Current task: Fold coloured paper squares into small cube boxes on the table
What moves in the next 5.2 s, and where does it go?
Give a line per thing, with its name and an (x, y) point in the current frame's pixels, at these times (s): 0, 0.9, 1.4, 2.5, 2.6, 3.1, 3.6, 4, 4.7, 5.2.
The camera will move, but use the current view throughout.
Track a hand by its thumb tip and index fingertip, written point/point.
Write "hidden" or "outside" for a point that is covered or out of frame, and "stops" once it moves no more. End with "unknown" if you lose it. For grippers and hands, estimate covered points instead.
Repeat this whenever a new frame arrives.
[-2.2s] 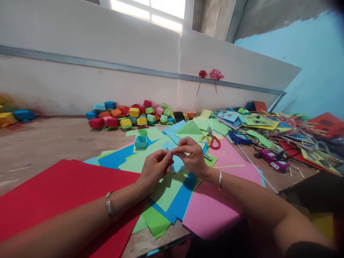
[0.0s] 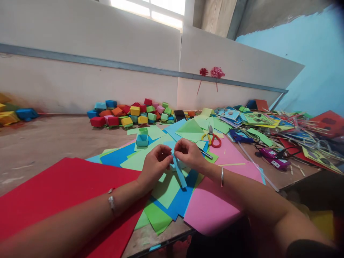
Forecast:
light blue pleated paper strip: (178, 171) (171, 148) (172, 142) (175, 159) (177, 166) (176, 165) (174, 167) (173, 153) (173, 149) (172, 155)

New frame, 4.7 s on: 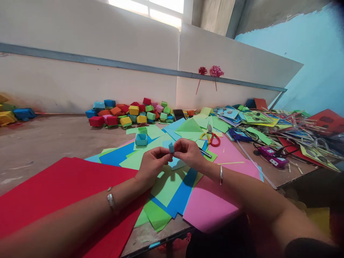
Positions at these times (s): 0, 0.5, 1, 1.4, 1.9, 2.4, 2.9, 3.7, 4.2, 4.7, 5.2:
light blue pleated paper strip: (171, 148) (171, 154) (172, 159) (171, 159) (171, 158) (174, 160) (171, 159) (172, 149) (169, 151) (171, 157) (173, 157)
left hand: (176, 154)/(173, 154) (172, 158)/(168, 154) (169, 159)/(170, 156) (174, 154)/(172, 152) (175, 154)/(169, 151) (177, 154)/(172, 155) (173, 151)/(165, 148) (176, 155)/(172, 152) (172, 159)/(167, 153) (172, 156)/(170, 153) (176, 157)/(171, 153)
right hand: (172, 155)/(173, 151) (173, 156)/(172, 153) (171, 155)/(172, 154) (173, 153)/(173, 151) (175, 154)/(171, 156) (175, 155)/(174, 152) (174, 155)/(172, 158) (168, 155)/(173, 146) (171, 158)/(172, 154) (174, 156)/(171, 156) (174, 157)/(173, 153)

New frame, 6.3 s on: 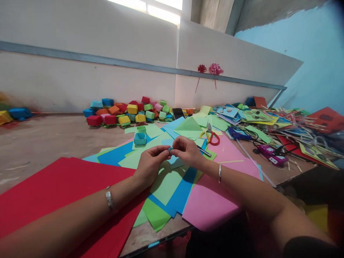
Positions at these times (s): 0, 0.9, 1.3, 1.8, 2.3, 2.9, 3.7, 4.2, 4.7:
light blue pleated paper strip: (170, 150) (169, 150) (170, 150) (169, 151) (170, 152) (172, 154) (173, 151) (174, 153) (177, 143)
left hand: (173, 151)/(169, 148) (174, 152)/(168, 149) (176, 151)/(171, 151) (175, 153)/(169, 154) (173, 156)/(168, 152) (174, 154)/(168, 152) (177, 151)/(172, 153) (178, 152)/(172, 158) (181, 160)/(175, 164)
right hand: (169, 152)/(174, 149) (170, 153)/(171, 149) (174, 152)/(170, 152) (173, 154)/(170, 154) (172, 155)/(170, 152) (175, 154)/(172, 155) (174, 151)/(177, 154) (173, 155)/(177, 156) (174, 144)/(180, 145)

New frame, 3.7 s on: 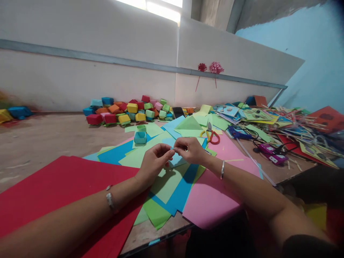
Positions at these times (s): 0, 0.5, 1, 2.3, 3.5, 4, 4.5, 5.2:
light blue pleated paper strip: (173, 150) (174, 152) (177, 141) hidden (155, 148) stops
light blue paper rectangle: (176, 159) (176, 159) (176, 159) (168, 142) (169, 155) (169, 158) stops
left hand: (177, 150)/(172, 151) (178, 150)/(172, 157) (181, 159)/(175, 162) (170, 142)/(165, 144) (159, 159)/(158, 158) (157, 159)/(159, 165) (155, 161)/(158, 169) (157, 162)/(158, 172)
right hand: (174, 150)/(177, 153) (173, 154)/(177, 154) (174, 143)/(181, 144) (180, 141)/(176, 138) (179, 160)/(177, 157) (179, 154)/(182, 160) (181, 157)/(184, 164) (179, 158)/(185, 164)

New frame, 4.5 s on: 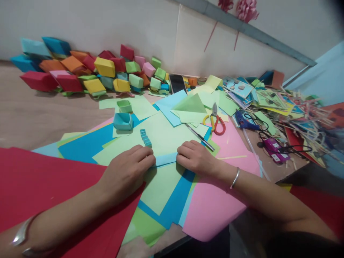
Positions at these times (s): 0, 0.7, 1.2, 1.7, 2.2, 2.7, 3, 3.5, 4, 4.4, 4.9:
left hand: (147, 160)/(150, 167) (149, 161)/(150, 171) (151, 165)/(151, 172) (144, 164)/(149, 173) (143, 163)/(143, 174) (146, 171)/(147, 177) (164, 181)/(162, 162) (167, 174)/(167, 153) (158, 178)/(140, 179) (159, 178)/(141, 179) (159, 177)/(137, 179)
right hand: (179, 154)/(182, 160) (178, 156)/(184, 162) (180, 158)/(185, 163) (182, 158)/(185, 163) (180, 157)/(184, 163) (181, 158)/(184, 164) (175, 159)/(166, 153) (188, 159)/(185, 162) (190, 158)/(188, 163) (189, 146)/(185, 145) (181, 156)/(180, 159)

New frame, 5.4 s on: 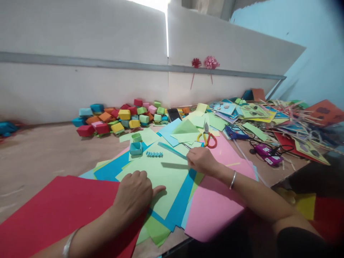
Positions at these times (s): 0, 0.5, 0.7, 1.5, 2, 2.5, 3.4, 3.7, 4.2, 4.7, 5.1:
light blue paper rectangle: (174, 151) (172, 163) (170, 166) (168, 169) (168, 167) (167, 167) (169, 167) stops
left hand: (162, 183)/(143, 191) (153, 169)/(161, 161) (150, 168)/(157, 168) (159, 172)/(156, 179) (162, 172)/(156, 177) (160, 169)/(152, 176) (159, 171)/(165, 171) (162, 175)/(168, 174) (166, 178)/(171, 174) (157, 180)/(149, 193) (166, 187)/(168, 174)
right hand: (191, 157)/(191, 162) (188, 163)/(189, 167) (187, 163)/(189, 167) (179, 167)/(182, 170) (178, 169)/(182, 169) (178, 167)/(182, 169) (179, 164)/(179, 168) (179, 170)/(183, 175) (190, 173)/(191, 179) stops

